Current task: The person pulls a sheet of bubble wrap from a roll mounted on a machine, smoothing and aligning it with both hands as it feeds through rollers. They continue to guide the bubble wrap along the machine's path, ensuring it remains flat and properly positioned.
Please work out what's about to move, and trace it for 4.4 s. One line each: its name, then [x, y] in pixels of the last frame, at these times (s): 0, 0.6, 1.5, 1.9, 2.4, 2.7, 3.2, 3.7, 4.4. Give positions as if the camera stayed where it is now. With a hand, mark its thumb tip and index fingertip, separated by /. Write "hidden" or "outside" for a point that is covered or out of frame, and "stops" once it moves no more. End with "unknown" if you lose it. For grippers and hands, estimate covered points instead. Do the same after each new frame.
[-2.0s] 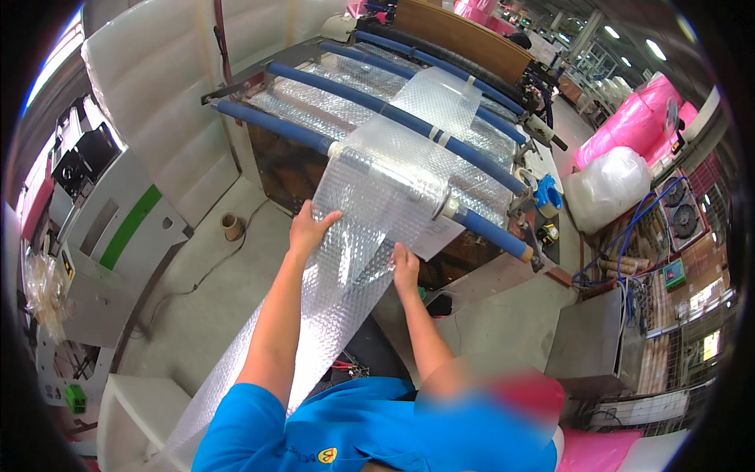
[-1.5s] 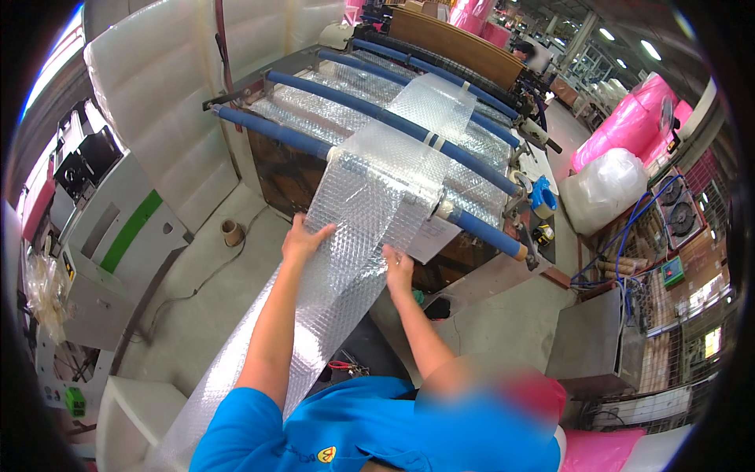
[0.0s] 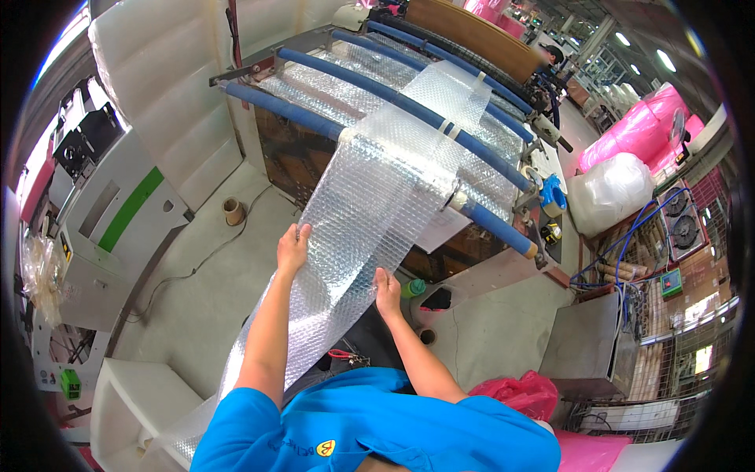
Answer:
clear bubble wrap sheet: [350, 242] [349, 247] [351, 245] [338, 251] [348, 246] [349, 248] [349, 246] [351, 243] [355, 238]
left hand: [309, 226]/[300, 234] [326, 248]/[301, 241] [319, 249]/[307, 244] [279, 234]/[277, 246] [301, 240]/[298, 246] [301, 240]/[298, 249] [300, 238]/[298, 249] [303, 233]/[300, 240] [332, 233]/[310, 216]
right hand: [381, 269]/[376, 282] [378, 275]/[372, 287] [376, 267]/[375, 273] [374, 288]/[367, 305] [380, 274]/[375, 286] [381, 273]/[375, 286] [381, 274]/[375, 287] [384, 270]/[377, 283] [391, 248]/[389, 255]

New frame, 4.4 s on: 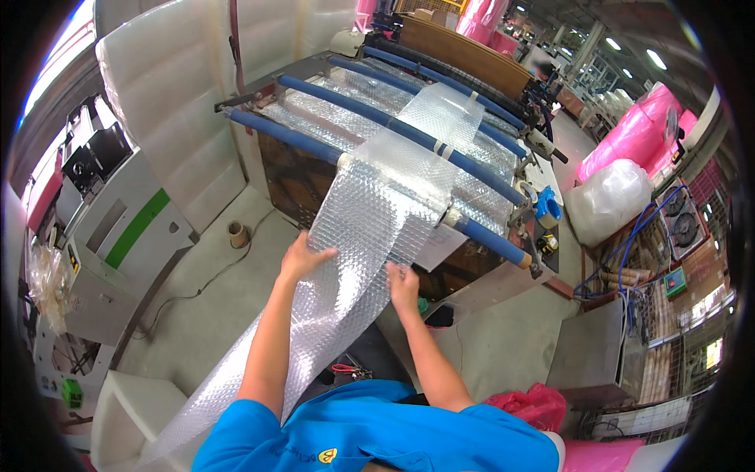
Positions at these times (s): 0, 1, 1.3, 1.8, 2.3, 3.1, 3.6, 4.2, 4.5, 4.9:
clear bubble wrap sheet: [355, 257] [352, 261] [354, 262] [354, 263] [356, 257] [342, 266] [343, 269] [351, 265] stops
left hand: [333, 253]/[312, 237] [317, 248]/[308, 247] [320, 250]/[309, 252] [321, 251]/[308, 255] [328, 236]/[315, 237] [312, 250]/[294, 246] [301, 246]/[295, 256] [324, 255]/[305, 251] stops
right hand: [390, 266]/[389, 273] [382, 281]/[379, 292] [383, 280]/[381, 291] [383, 281]/[382, 290] [394, 265]/[391, 275] [367, 305]/[367, 311] [374, 308]/[369, 321] [376, 297]/[373, 307] stops

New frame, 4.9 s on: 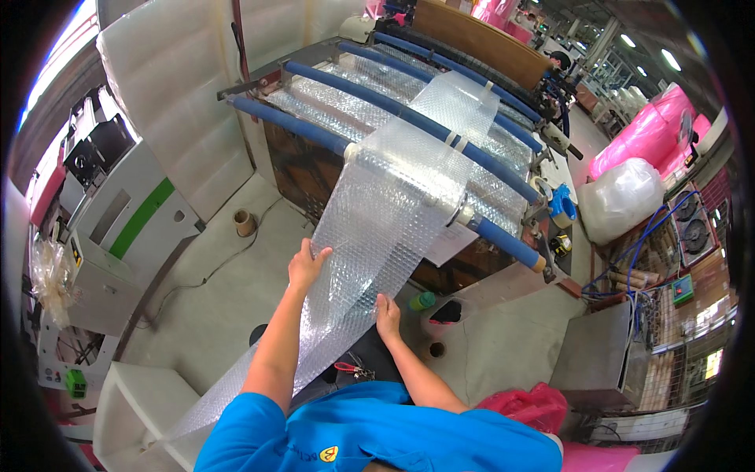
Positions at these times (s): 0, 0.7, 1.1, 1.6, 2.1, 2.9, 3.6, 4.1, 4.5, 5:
clear bubble wrap sheet: [357, 260] [364, 249] [349, 264] [358, 258] [360, 259] [357, 256] [367, 237] [344, 261] [354, 262] [358, 251]
left hand: [330, 249]/[311, 245] [362, 187]/[335, 176] [316, 254]/[295, 247] [323, 246]/[313, 247] [327, 243]/[317, 242] [322, 248]/[311, 249] [351, 187]/[332, 186] [301, 254]/[287, 251] [320, 256]/[307, 252] [321, 258]/[309, 256]
right hand: [382, 294]/[378, 304] [424, 229]/[416, 235] [371, 310]/[369, 317] [380, 295]/[379, 309] [383, 289]/[383, 305] [377, 293]/[374, 303] [413, 232]/[406, 238] [363, 318]/[358, 329] [376, 304]/[372, 316] [374, 299]/[372, 309]

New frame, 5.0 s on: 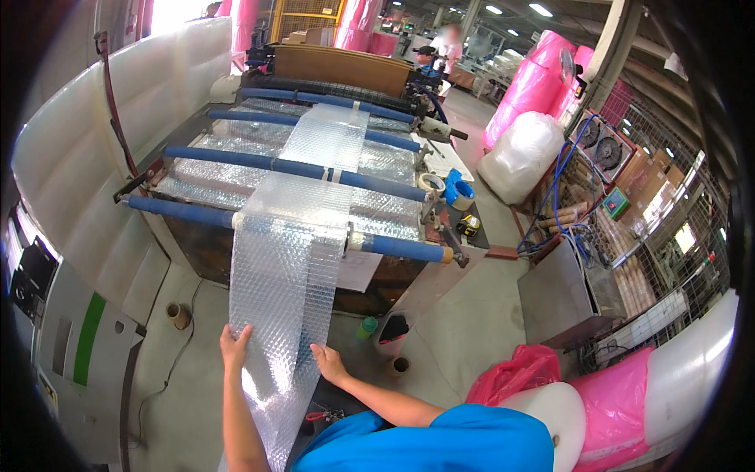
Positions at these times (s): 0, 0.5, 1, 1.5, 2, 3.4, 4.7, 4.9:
left hand: [250, 328]/[240, 329] [251, 327]/[239, 334] [252, 319]/[240, 320] [251, 260]/[237, 264] [235, 326]/[218, 319] [227, 316]/[229, 328] [239, 311]/[224, 318] [228, 321]/[213, 327]
right hand: [314, 346]/[317, 356] [315, 346]/[318, 356] [316, 339]/[318, 350] [317, 280]/[317, 288] [305, 340]/[305, 351] [308, 327]/[309, 340] [301, 334]/[304, 344] [302, 354]/[310, 361]

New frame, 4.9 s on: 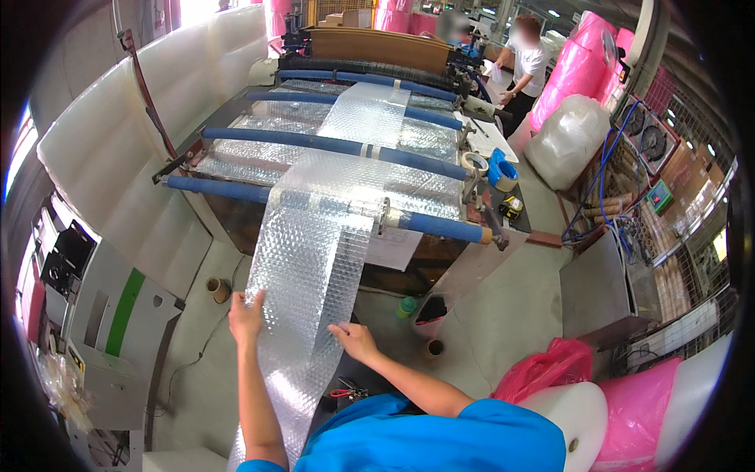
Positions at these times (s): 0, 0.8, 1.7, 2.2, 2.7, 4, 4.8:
clear bubble wrap sheet: [307, 289] [314, 292] [308, 275] [306, 260] [307, 272] [312, 283] [317, 281]
left hand: [260, 295]/[246, 301] [262, 294]/[259, 304] [266, 289]/[266, 297] [263, 244]/[261, 249] [276, 285]/[257, 283] [286, 298]/[269, 297] [290, 299]/[274, 299]
right hand: [332, 330]/[340, 337] [342, 323]/[346, 333] [339, 318]/[338, 318] [343, 275]/[345, 290] [342, 270]/[347, 282] [343, 305]/[345, 316] [344, 306]/[347, 319]

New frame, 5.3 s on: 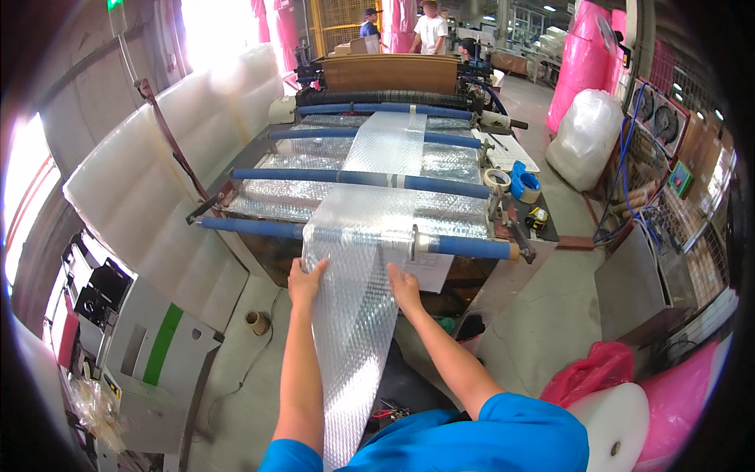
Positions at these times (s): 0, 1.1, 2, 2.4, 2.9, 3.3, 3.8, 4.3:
clear bubble wrap sheet: [353, 295] [357, 320] [359, 308] [358, 308] [357, 289] [355, 306] [345, 327] [356, 308]
left hand: [325, 265]/[306, 264] [324, 327]/[312, 329] [329, 324]/[315, 324] [328, 328]/[314, 328] [324, 263]/[310, 263] [331, 312]/[312, 314] [299, 323]/[295, 336] [319, 316]/[315, 322]
right hand: [390, 269]/[388, 283] [388, 338]/[391, 351] [389, 336]/[392, 347] [387, 340]/[389, 350] [390, 276]/[392, 291] [381, 320]/[384, 328] [377, 351]/[377, 366] [384, 331]/[386, 338]

